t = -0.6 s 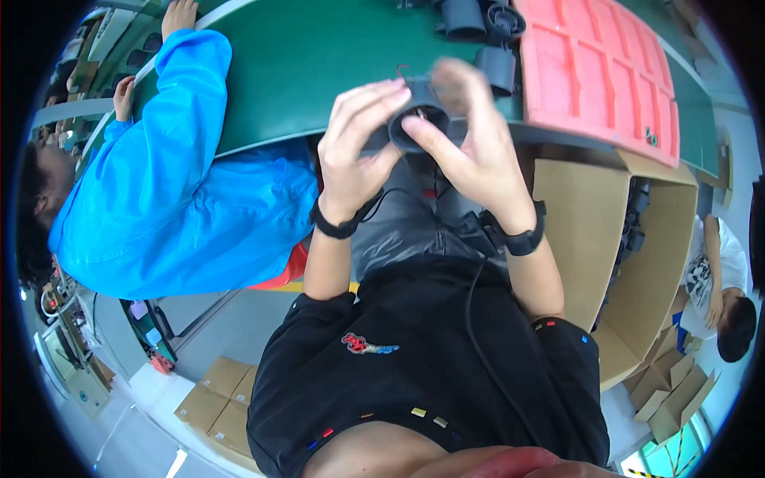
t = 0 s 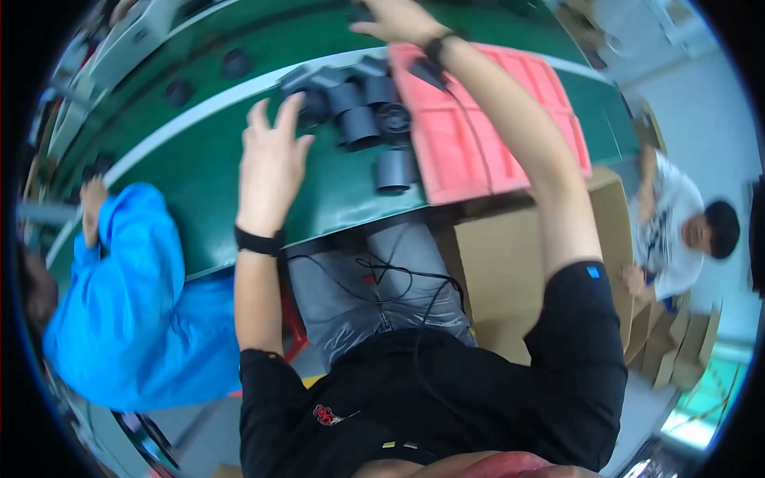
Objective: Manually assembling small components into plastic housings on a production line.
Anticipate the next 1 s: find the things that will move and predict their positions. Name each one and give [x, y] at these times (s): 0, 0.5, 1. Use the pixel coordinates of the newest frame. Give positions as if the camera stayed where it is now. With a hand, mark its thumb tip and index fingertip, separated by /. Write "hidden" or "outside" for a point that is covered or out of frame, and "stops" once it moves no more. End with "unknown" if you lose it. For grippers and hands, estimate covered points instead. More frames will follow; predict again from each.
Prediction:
dark gray plastic housing with wires: [362, 14] [377, 24] hidden
dark gray plastic housing: [311, 106] [291, 151] [315, 178]
left hand: [314, 139]/[301, 96] [303, 160]/[292, 144] [331, 195]/[315, 179]
right hand: [360, 27]/[363, 6] [510, 86]/[509, 76] [566, 156]/[565, 153]

